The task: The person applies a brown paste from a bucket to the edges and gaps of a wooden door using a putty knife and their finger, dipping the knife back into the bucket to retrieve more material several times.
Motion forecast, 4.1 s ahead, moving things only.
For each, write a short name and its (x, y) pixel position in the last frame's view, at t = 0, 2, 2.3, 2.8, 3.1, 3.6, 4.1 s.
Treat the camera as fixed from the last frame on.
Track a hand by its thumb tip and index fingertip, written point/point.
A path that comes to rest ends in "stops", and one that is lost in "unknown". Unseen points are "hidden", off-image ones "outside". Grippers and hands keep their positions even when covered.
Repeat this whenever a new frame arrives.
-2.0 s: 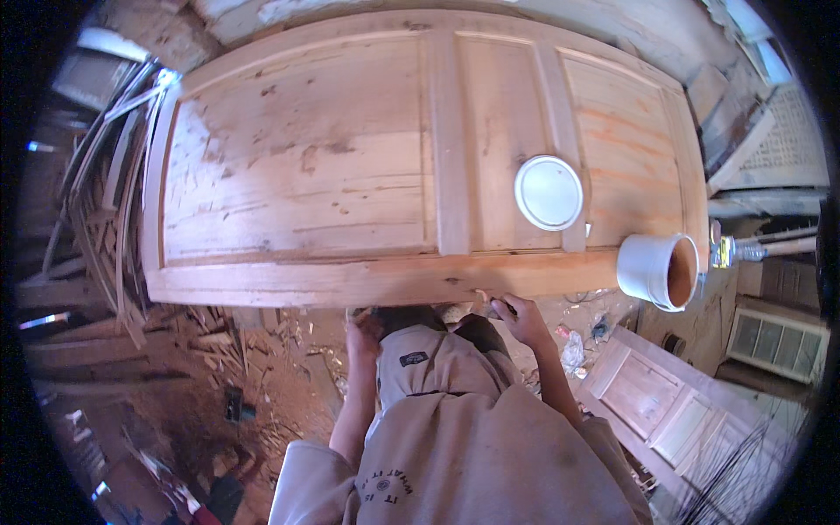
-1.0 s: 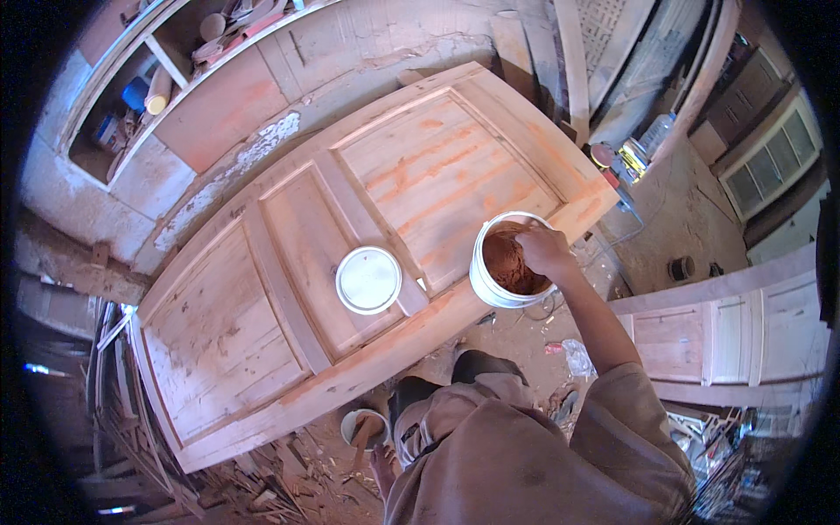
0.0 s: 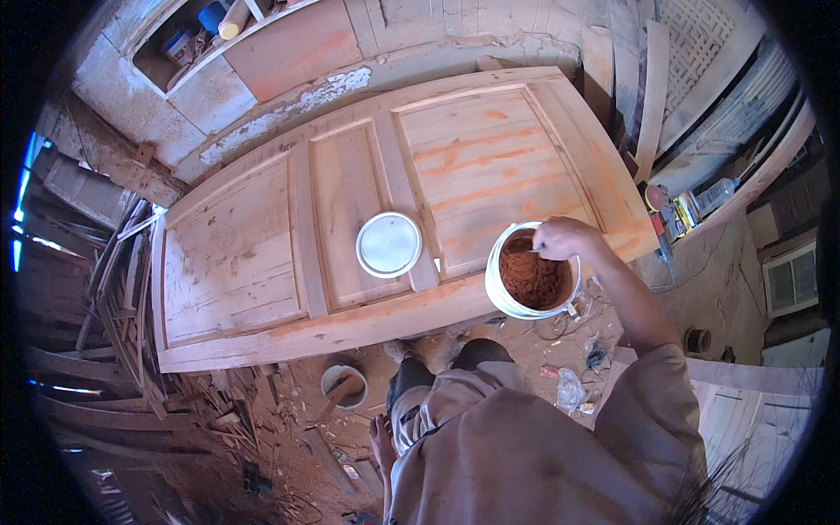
putty knife: (532, 245) (318, 369) (278, 364) (273, 349) (273, 349) (270, 349) (263, 344)
left hand: (375, 419)/(381, 416) (205, 363)/(207, 367) (185, 351)/(181, 357) stops
right hand: (544, 249)/(545, 250) (321, 368)/(324, 354) (276, 373)/(280, 357) (272, 361)/(275, 340) (273, 359)/(275, 339) (270, 361)/(272, 342) (264, 355)/(264, 341)

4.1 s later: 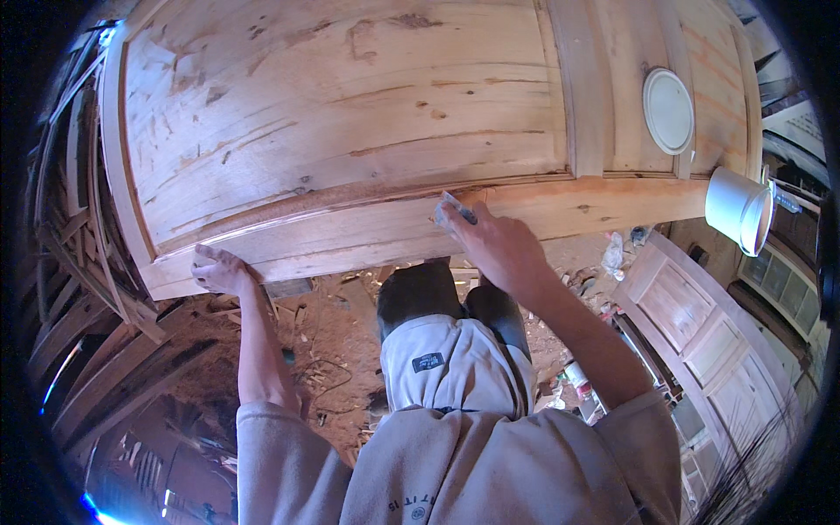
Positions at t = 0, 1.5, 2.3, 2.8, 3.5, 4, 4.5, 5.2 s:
putty knife: (458, 211) (587, 252) (584, 228) (594, 215) (603, 261) (644, 241) (626, 258) (607, 233)
right hand: (466, 236)/(458, 206) (588, 258)/(595, 230) (585, 246)/(594, 220) (603, 232)/(598, 207) (605, 267)/(611, 244) (642, 245)/(639, 221) (624, 270)/(625, 241) (610, 251)/(614, 225)

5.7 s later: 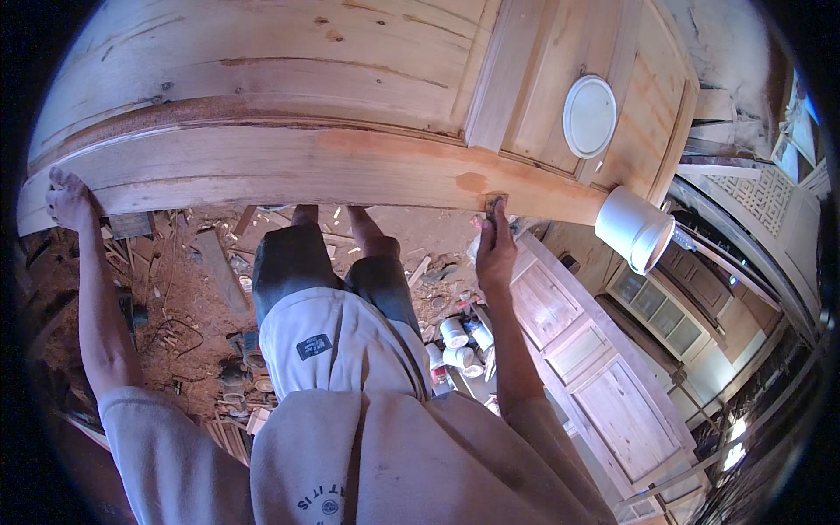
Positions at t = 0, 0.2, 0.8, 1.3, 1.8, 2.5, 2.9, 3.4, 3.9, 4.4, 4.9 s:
putty knife: (492, 214) (494, 238) (476, 224) (546, 229) (491, 298) (521, 254) (546, 257) (529, 265) (466, 286) (364, 299) (281, 215)
left hand: (63, 168)/(56, 192) (66, 170)/(58, 192) (62, 166)/(55, 189) (64, 162)/(56, 188) (91, 283)/(83, 278) (264, 314)/(270, 301) (321, 344)/(318, 340) (280, 326)/(277, 319) (122, 285)/(122, 278) unknown
right hand: (490, 229)/(502, 207) (492, 241)/(502, 221) (481, 238)/(482, 205) (543, 233)/(547, 209) (513, 290)/(489, 278) (544, 239)/(524, 225) (571, 244)/(552, 229) (554, 249)/(538, 242) (489, 277)/(467, 258) (380, 298)/(380, 274) (275, 236)/(295, 202)

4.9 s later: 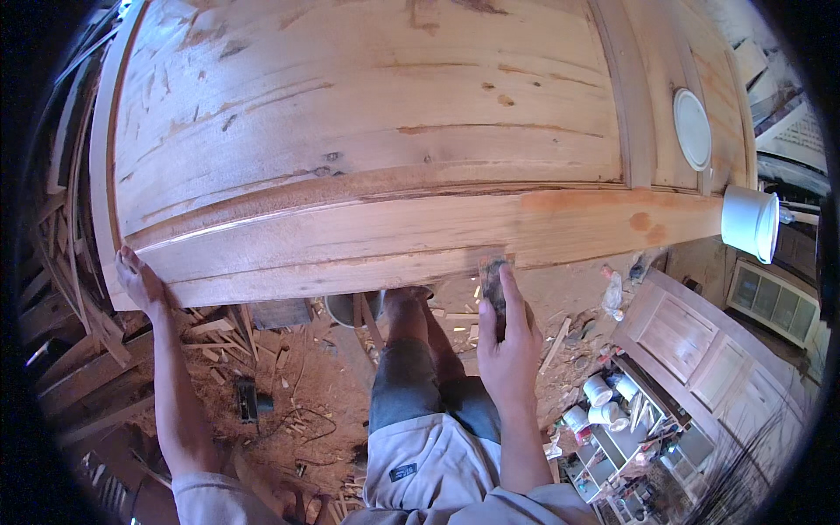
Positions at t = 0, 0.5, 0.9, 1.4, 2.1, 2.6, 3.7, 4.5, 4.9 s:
putty knife: (493, 285) (489, 275) (472, 280) (445, 283) (427, 258) (547, 258) (395, 278) (376, 266) (533, 262)
left hand: (123, 248)/(121, 248) (128, 243)/(121, 245) (130, 241)/(120, 248) (134, 239)/(121, 250) stops
right hand: (488, 307)/(508, 269) (484, 299)/(500, 262) (465, 302)/(482, 264) (440, 306)/(459, 266) (431, 289)/(424, 248) (562, 275)/(558, 244) (388, 297)/(403, 255) (384, 293)/(376, 255) (531, 277)/(524, 250)

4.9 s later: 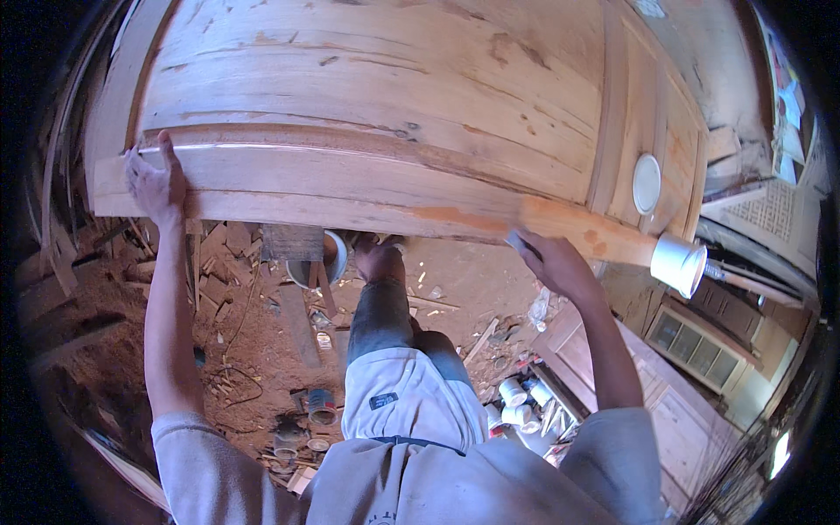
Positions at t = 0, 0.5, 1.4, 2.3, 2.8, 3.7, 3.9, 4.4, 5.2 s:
putty knife: (522, 244) (442, 267) (454, 273) (437, 263) (486, 249) (483, 280) (482, 263) (476, 280) (552, 261)
right hand: (520, 254)/(516, 236) (437, 279)/(455, 248) (445, 284)/(462, 258) (444, 284)/(446, 250) (490, 267)/(484, 244) (474, 286)/(490, 263) (475, 271)/(491, 250) (474, 290)/(487, 272) (551, 271)/(547, 248)

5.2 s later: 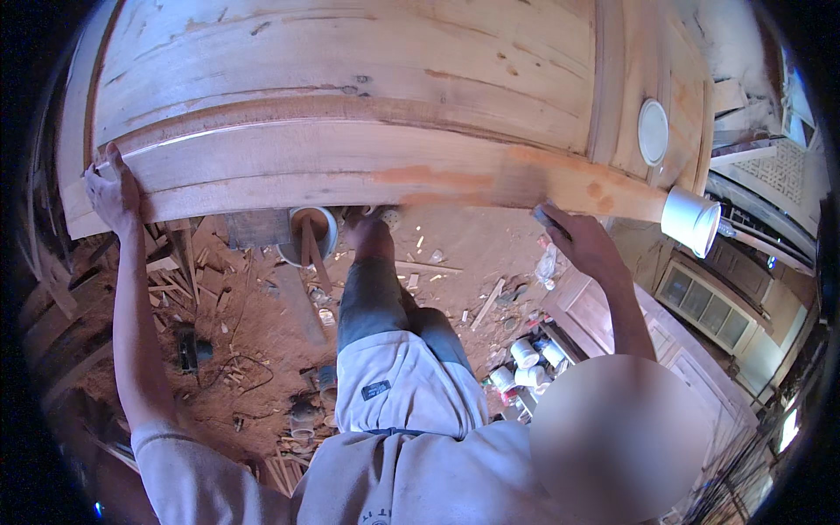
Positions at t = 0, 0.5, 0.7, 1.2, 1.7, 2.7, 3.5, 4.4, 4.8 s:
putty knife: (550, 219) (490, 227) (502, 239) (505, 221) (481, 217) (505, 230) (499, 222) (524, 225) (488, 226)
right hand: (549, 230)/(543, 204) (486, 238)/(499, 210) (494, 241)/(509, 215) (499, 234)/(516, 212) (489, 240)/(485, 206) (497, 238)/(517, 217) (504, 247)/(504, 210) (513, 235)/(538, 208) (478, 238)/(505, 220)

